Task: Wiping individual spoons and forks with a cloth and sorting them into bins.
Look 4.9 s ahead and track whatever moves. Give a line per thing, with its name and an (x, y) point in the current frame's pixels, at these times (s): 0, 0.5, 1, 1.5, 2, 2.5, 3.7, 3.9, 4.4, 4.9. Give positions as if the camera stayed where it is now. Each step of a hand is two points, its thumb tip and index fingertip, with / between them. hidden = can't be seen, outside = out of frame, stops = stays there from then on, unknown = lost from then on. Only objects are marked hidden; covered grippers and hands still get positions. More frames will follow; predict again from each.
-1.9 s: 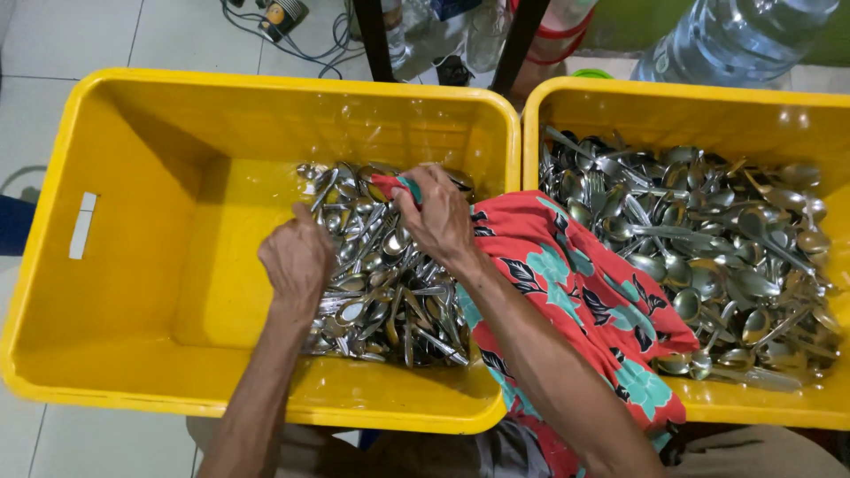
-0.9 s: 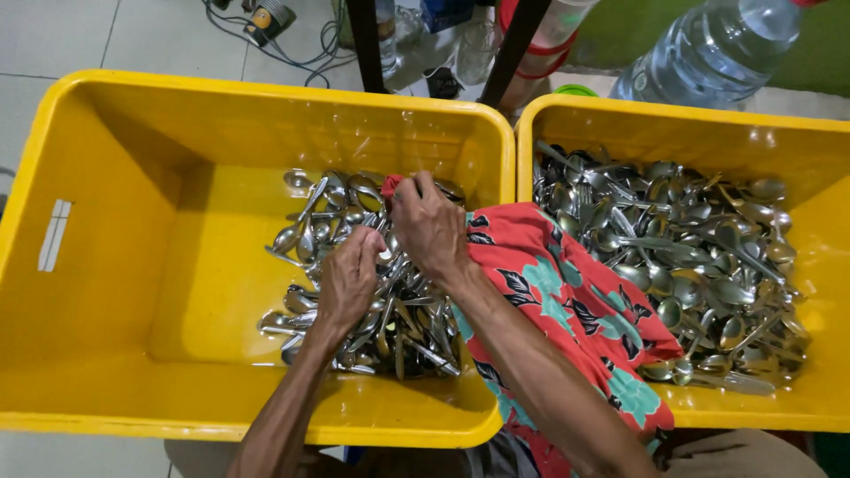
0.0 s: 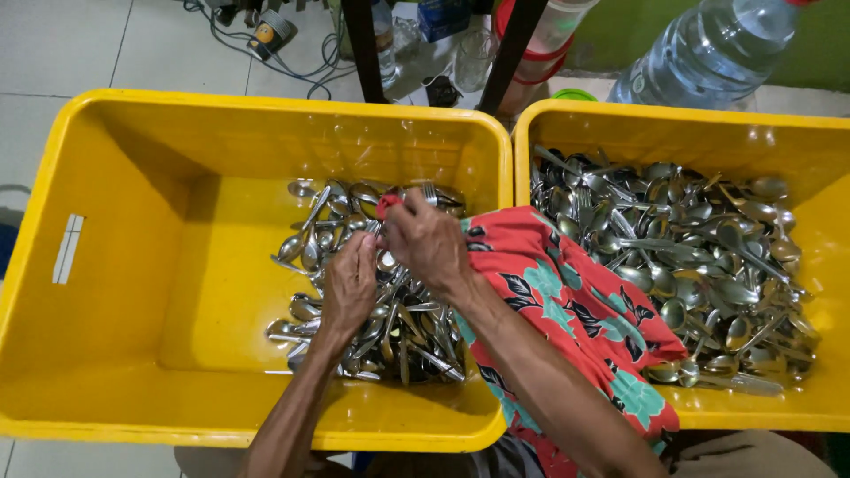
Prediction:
small steel spoon: (377, 231) (376, 232) (386, 216) (383, 211) (411, 222) (405, 231) (404, 226) (399, 242) (415, 271) (428, 208)
left hand: (368, 241)/(385, 249) (362, 243)/(375, 254) (360, 241)/(375, 250) (378, 244)/(379, 246) (400, 261)/(409, 263) (402, 263)/(414, 259) (370, 244)/(391, 252) (380, 247)/(396, 256) (387, 257)/(411, 276) (419, 269)/(424, 257)
right hand: (397, 214)/(396, 221) (394, 208)/(388, 202) (414, 193)/(407, 190) (420, 218)/(413, 223) (399, 237)/(405, 226) (401, 240)/(419, 257) (400, 252)/(393, 249) (395, 292)/(387, 283) (425, 244)/(438, 252) (408, 207)/(419, 221)

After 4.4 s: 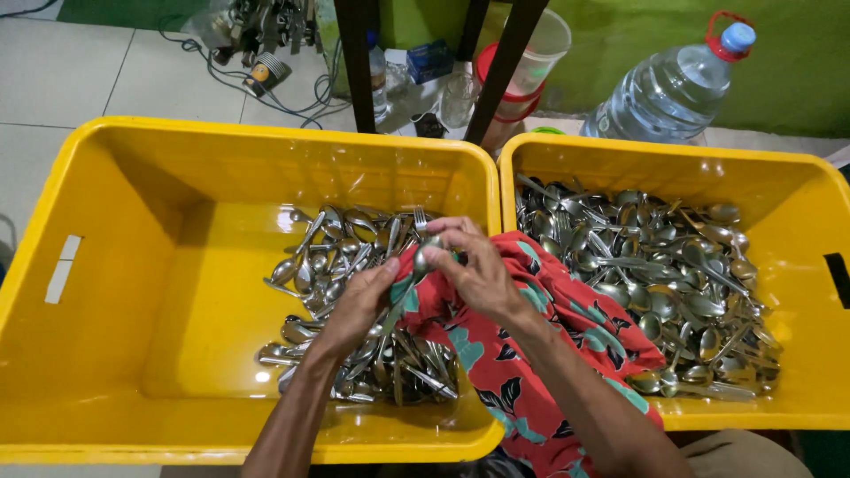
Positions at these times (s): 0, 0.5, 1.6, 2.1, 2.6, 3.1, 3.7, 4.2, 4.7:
small steel spoon: (409, 285) (421, 226) (372, 257) (374, 261) (440, 188) (369, 238) (483, 164) (575, 266) (575, 266)
left hand: (385, 269)/(408, 288) (418, 279)/(421, 269) (367, 267)/(376, 264) (371, 270)/(383, 277) (436, 211)/(457, 202) (375, 263)/(371, 231) (473, 227)/(464, 169) (363, 282)/(347, 289) (310, 236)/(309, 227)
right hand: (424, 255)/(436, 263) (408, 222)/(418, 235) (405, 237)/(406, 230) (400, 241)/(399, 239) (396, 247)/(399, 236) (390, 240)/(409, 217) (413, 229)/(415, 218) (432, 206)/(431, 202) (422, 216)/(419, 209)

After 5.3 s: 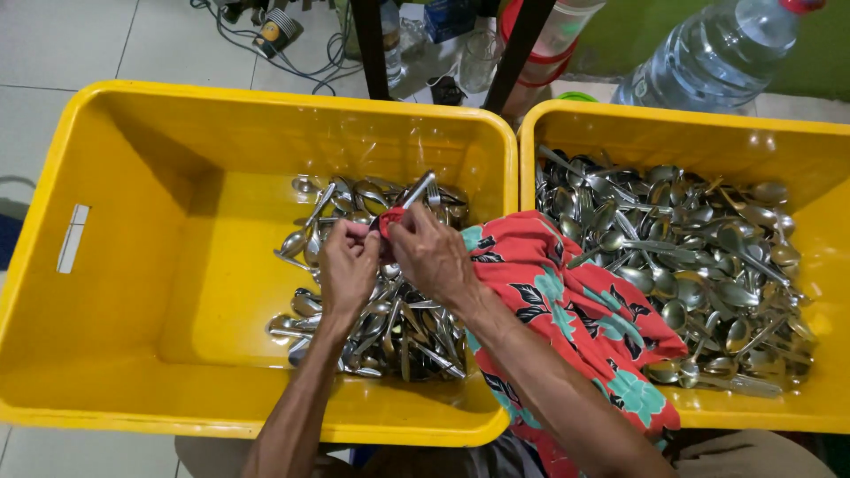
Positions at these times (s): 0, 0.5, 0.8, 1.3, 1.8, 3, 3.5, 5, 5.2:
large steel spoon: (402, 210) (399, 216) (392, 219) (403, 190) (417, 184) (400, 234) (403, 232) (406, 234) (399, 230)
left hand: (377, 236)/(371, 234) (371, 239)/(372, 235) (352, 237)/(355, 233) (385, 232)/(374, 233) (441, 262)/(427, 302) (390, 250)/(401, 260) (402, 257)/(411, 271) (395, 240)/(412, 256) (391, 235)/(408, 245)
right hand: (396, 235)/(398, 237) (433, 196)/(433, 200) (444, 193)/(443, 193) (425, 200)/(425, 213) (436, 198)/(431, 211) (413, 216)/(412, 219) (422, 213)/(420, 217) (427, 205)/(420, 189) (417, 218)/(407, 210)

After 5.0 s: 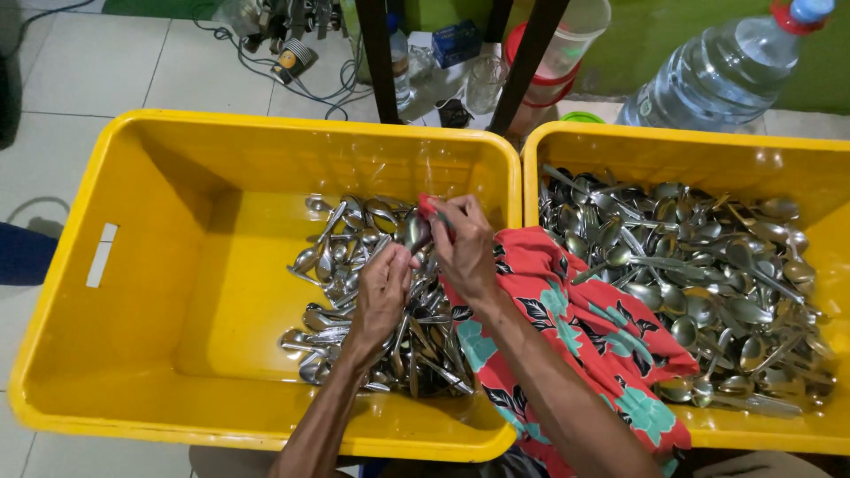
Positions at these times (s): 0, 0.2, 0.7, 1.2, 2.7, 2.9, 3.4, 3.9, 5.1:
large steel spoon: (410, 247) (400, 243) (414, 246) (395, 248) (403, 248) (398, 245) (398, 255) (389, 255) (381, 222)
left hand: (400, 253)/(417, 269) (396, 249)/(413, 258) (408, 261)/(416, 276) (375, 220)/(421, 230) (390, 239)/(402, 240) (388, 249)/(403, 237) (391, 249)/(420, 272) (365, 231)/(412, 265) (377, 238)/(386, 232)
right hand: (431, 219)/(424, 204) (421, 231)/(411, 224) (437, 209)/(430, 203) (403, 227)/(402, 224) (419, 240)/(415, 228) (423, 238)/(418, 227) (410, 248)/(402, 249) (416, 236)/(407, 235) (419, 235)/(412, 230)

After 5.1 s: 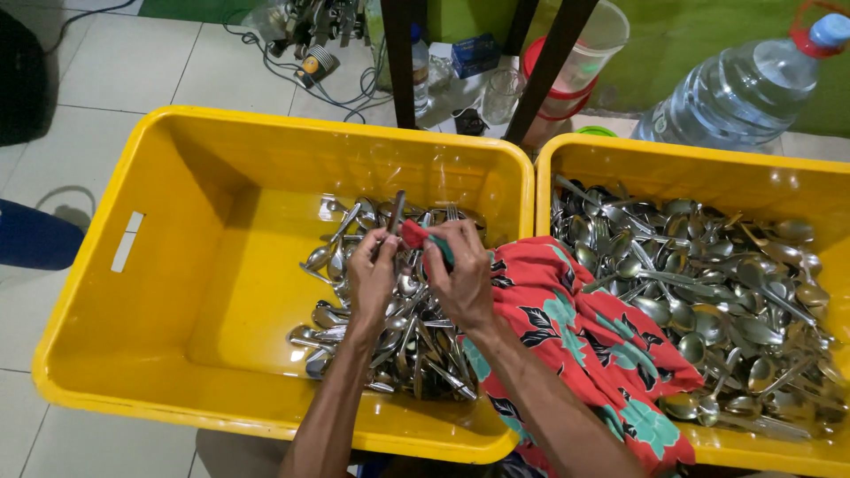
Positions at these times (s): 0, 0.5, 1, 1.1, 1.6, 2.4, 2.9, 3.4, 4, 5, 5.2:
large steel spoon: (392, 226) (361, 249) (484, 244) (512, 243) (678, 235) stops
steel spoon: hidden hidden hidden hidden hidden (349, 221) (348, 232) (413, 252) (412, 252) (416, 248) (417, 244)
left hand: (389, 240)/(397, 234) (350, 249)/(365, 251) (405, 205)/(400, 191) (385, 229)/(381, 225) (382, 243)/(374, 249) (345, 253)/(343, 244) (348, 264)/(349, 267) (398, 265)/(409, 276) (399, 268)/(412, 279) stops
right hand: (431, 238)/(425, 233) (434, 239)/(434, 235) (427, 262)/(427, 245) (426, 254)/(423, 242) (426, 249)/(423, 244) (431, 241)/(429, 235) (433, 229)/(426, 228) (431, 231)/(431, 226) (421, 241)/(421, 238) (433, 233)/(431, 228) (445, 225)/(444, 229)

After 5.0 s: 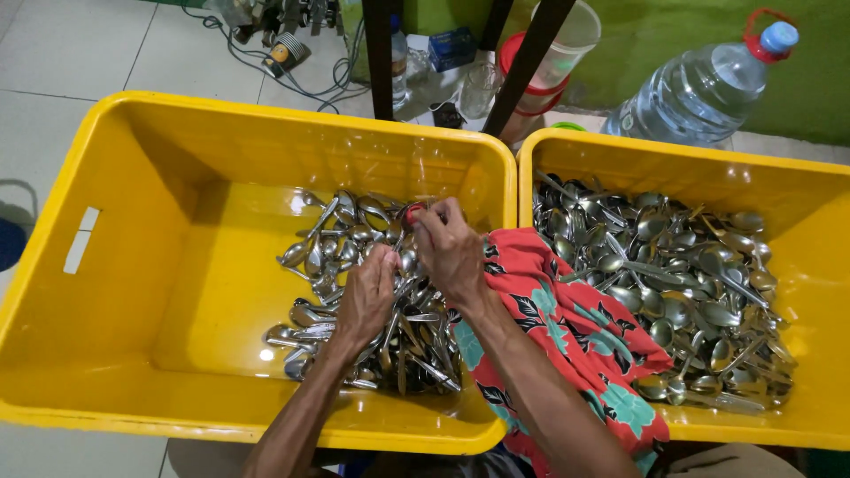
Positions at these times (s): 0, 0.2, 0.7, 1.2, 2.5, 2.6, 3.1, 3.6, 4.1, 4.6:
steel spoon: (400, 239) (401, 235) (401, 228) (398, 243) (390, 243) (395, 246) (393, 241) (381, 238) (404, 256) (362, 278)
left hand: (387, 257)/(400, 273) (388, 261)/(400, 274) (382, 257)/(397, 270) (388, 255)/(402, 269) (381, 258)/(391, 271) (385, 259)/(394, 271) (377, 258)/(386, 271) (370, 243)/(359, 239) (394, 247)/(400, 235) (332, 252)/(341, 284)
right hand: (418, 224)/(416, 219) (429, 216)/(428, 221) (429, 217)/(428, 214) (409, 228)/(410, 232) (405, 229)/(401, 232) (411, 217)/(406, 222) (426, 208)/(418, 209) (413, 230)/(413, 228) (417, 230)/(413, 229) (434, 220)/(439, 219)

